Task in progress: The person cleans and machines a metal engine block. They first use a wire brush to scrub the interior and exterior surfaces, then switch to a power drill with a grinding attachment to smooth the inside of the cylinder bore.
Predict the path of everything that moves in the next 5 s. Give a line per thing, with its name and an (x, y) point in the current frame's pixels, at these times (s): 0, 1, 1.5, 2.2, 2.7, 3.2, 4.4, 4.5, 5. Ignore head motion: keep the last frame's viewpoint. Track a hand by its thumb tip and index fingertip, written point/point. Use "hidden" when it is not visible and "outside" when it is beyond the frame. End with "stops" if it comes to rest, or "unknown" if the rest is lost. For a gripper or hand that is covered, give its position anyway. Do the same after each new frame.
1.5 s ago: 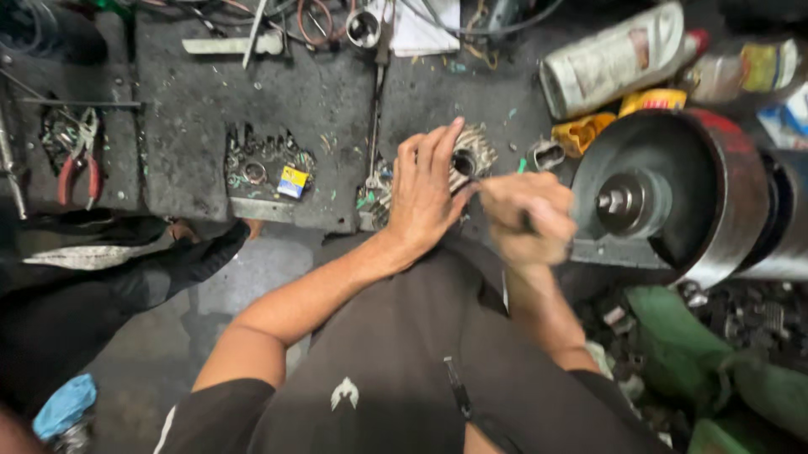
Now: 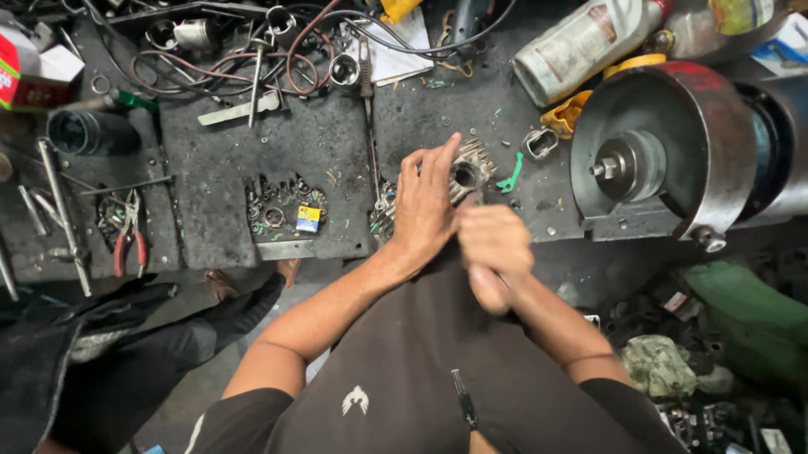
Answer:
finned metal engine cylinder head: (460, 177) (447, 172) (450, 171) (441, 170) (426, 188) (468, 201) (418, 160) (418, 161) (409, 169)
green-handled screwdriver: (472, 209) (458, 202) (486, 208) hidden hidden hidden (534, 190) (544, 199) (423, 150)
left hand: (466, 194)/(453, 134) (466, 191)/(441, 128) (461, 200)/(450, 135) (385, 161)/(408, 143) (395, 178)/(416, 163) (469, 192)/(469, 158) (411, 183)/(390, 129) (418, 180)/(390, 135) (424, 188)/(383, 152)
right hand: (454, 281)/(471, 273) (476, 270)/(488, 263) (540, 208)/(514, 226) (467, 176)/(500, 133) (431, 232)/(461, 193) (452, 231)/(474, 221) (670, 226)/(588, 203) (673, 289)/(680, 240) (504, 149)/(489, 172)

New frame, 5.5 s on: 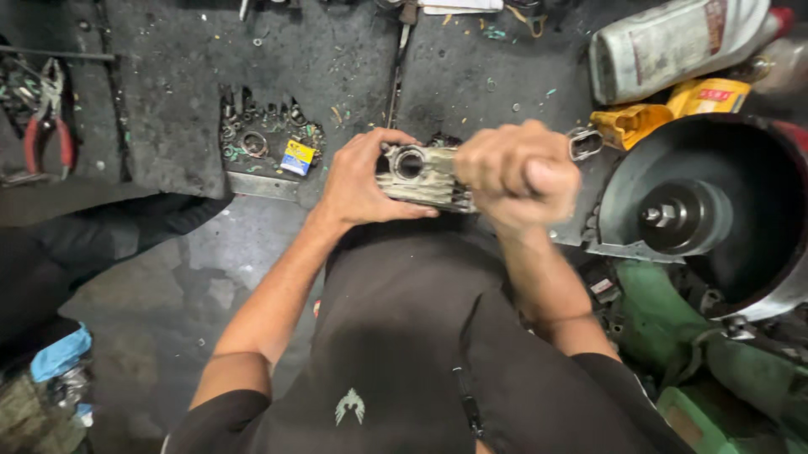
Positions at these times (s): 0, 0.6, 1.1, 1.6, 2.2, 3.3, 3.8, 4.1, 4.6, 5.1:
finned metal engine cylinder head: (427, 174) (417, 181) (420, 203) (408, 224) (395, 239) (396, 231) (416, 232) (433, 206) (418, 172) (426, 158)
green-handled screwdriver: (461, 164) (415, 164) (520, 175) (390, 202) (373, 221) (410, 240) (428, 227) (554, 198) (453, 199) (543, 220)
left hand: (431, 209)/(409, 143) (415, 210)/(401, 143) (409, 236)/(405, 166) (396, 251)/(391, 186) (381, 262)/(377, 203) (389, 257)/(384, 183) (412, 260)/(409, 169) (435, 233)/(410, 164) (448, 194)/(413, 133) (431, 195)/(406, 131)
right hand: (536, 175)/(531, 194) (519, 191)/(535, 195) (686, 210)/(612, 203) (486, 196)/(493, 195) (479, 216)/(473, 222) (515, 283)/(495, 272) (506, 243)/(502, 237) (714, 263)/(649, 263) (483, 200)/(482, 215) (518, 218)/(500, 229)

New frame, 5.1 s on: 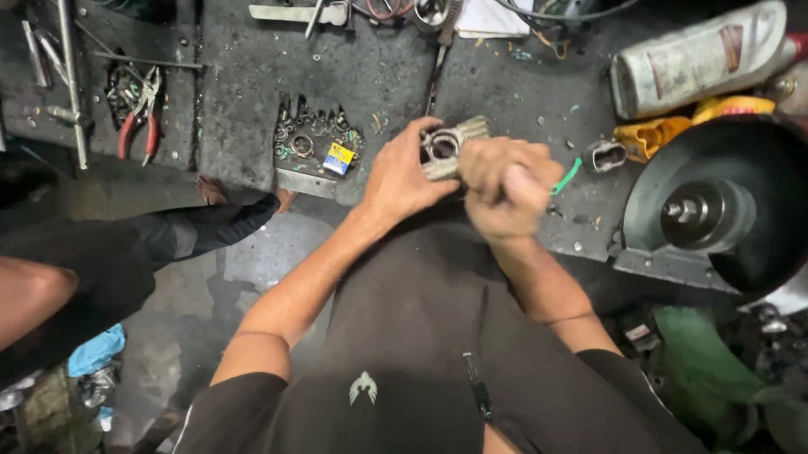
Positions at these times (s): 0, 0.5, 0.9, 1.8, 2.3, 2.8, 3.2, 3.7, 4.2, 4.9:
finned metal engine cylinder head: (451, 148) (487, 130) (497, 119) (495, 132) (489, 138) (478, 141) (474, 136) stops
green-handled screwdriver: (554, 187) (628, 213) (633, 205) (514, 188) (512, 188) (507, 183) (476, 181) (455, 170) (432, 156) (417, 163)
left hand: (454, 182)/(434, 122) (477, 162)/(465, 100) (491, 172)/(527, 151) (484, 96)/(488, 82) (481, 96)/(484, 81) (468, 102)/(471, 84) (463, 97)/(468, 82) (462, 96)/(467, 80) (459, 99)/(465, 82) (461, 95)/(460, 73)
right hand: (528, 174)/(514, 194) (754, 250)/(687, 251) (738, 249)/(675, 247) (537, 225)/(516, 226) (569, 217)/(544, 219) (567, 210)/(543, 210) (514, 198)/(499, 191) (462, 193)/(453, 186) (418, 150)/(416, 155) (376, 144)/(387, 159)

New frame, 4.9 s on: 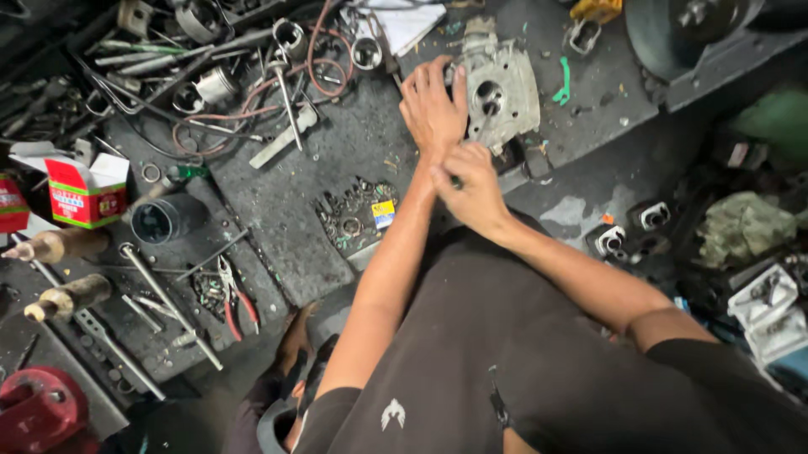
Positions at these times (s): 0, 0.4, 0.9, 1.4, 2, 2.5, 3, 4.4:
finned metal engine cylinder head: (494, 96) (496, 93) (498, 92) (503, 90) (507, 83) (519, 68) (522, 65) (508, 75)
green-handled screwdriver: (475, 144) (481, 137) (539, 122) (556, 112) (571, 96) (541, 87) (381, 55) (392, 71)
left hand: (461, 71)/(446, 57) (464, 70)/(443, 57) (469, 68)/(448, 58) (475, 69)/(455, 57) (480, 62)/(459, 52) (548, 96)/(548, 72) (398, 50)/(398, 35) (409, 68)/(416, 59)
right hand: (433, 157)/(449, 161) (455, 148)/(470, 152) (586, 119)/(581, 138) (606, 100)/(601, 127) (634, 81)/(623, 112) (646, 42)/outside (587, 35)/(584, 28) (571, 61)/(567, 56)

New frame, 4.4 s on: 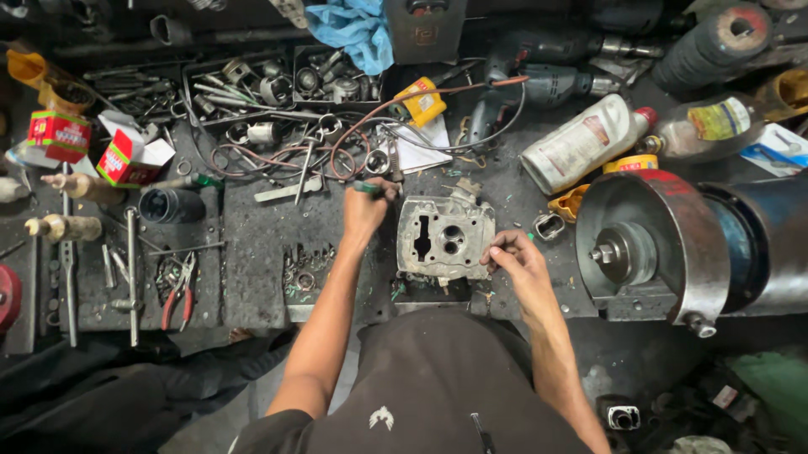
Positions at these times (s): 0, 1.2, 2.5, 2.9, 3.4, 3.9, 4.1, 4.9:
finned metal engine cylinder head: (444, 236) (459, 241) (450, 241) (451, 243) (403, 259) (369, 248) stops
green-handled screwdriver: (371, 189) hidden hidden hidden hidden hidden (404, 191) (404, 191)
small yellow and blue box: (333, 285) (333, 285) (333, 285) (333, 285) (333, 285) (333, 285) (334, 282) (290, 245)
left hand: (386, 192)/(394, 189) (514, 54)/(499, 41) (421, 249)/(433, 207) (416, 252)/(427, 225) (366, 271)/(372, 257) (353, 290)/(355, 272) (323, 298)/(312, 278) (289, 266)/(256, 251)
right hand: (491, 250)/(491, 245) (535, 306)/(532, 297) (501, 249)/(517, 228) (481, 240)/(494, 223) (440, 248)/(442, 230) (400, 218)/(386, 197) (403, 208)/(398, 185) (439, 230)/(432, 220)

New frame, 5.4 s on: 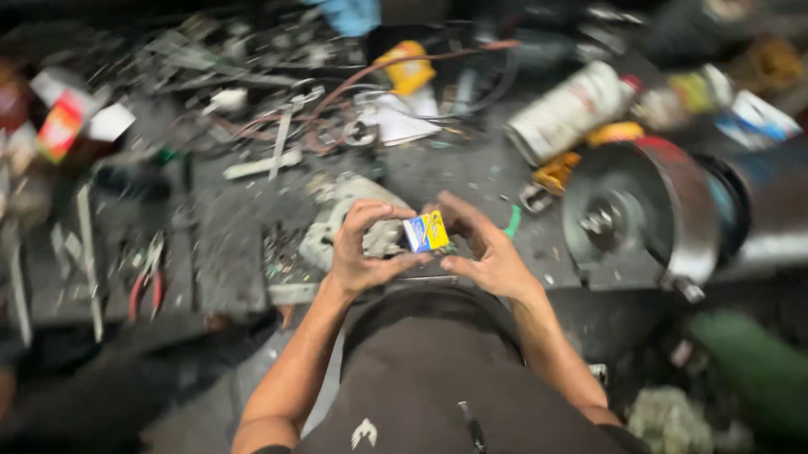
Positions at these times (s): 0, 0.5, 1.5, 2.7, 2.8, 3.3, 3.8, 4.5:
small yellow and blue box: (425, 232) (538, 334) hidden hidden hidden hidden hidden hidden
left hand: (425, 257)/(388, 206) (438, 210)/(432, 179) (386, 195)/(384, 171) (260, 234)/(248, 224) (253, 250)/(241, 242) (246, 257)/(233, 251) (264, 256)/(251, 248) (320, 222)/(315, 211)
right hand: (447, 260)/(450, 201) (558, 344)/(549, 310) (561, 274)/(555, 272) (356, 113)/(368, 99) (332, 69)/(341, 41) (325, 23)/(327, 18) (340, 54)/(346, 15) (430, 213)/(424, 216)

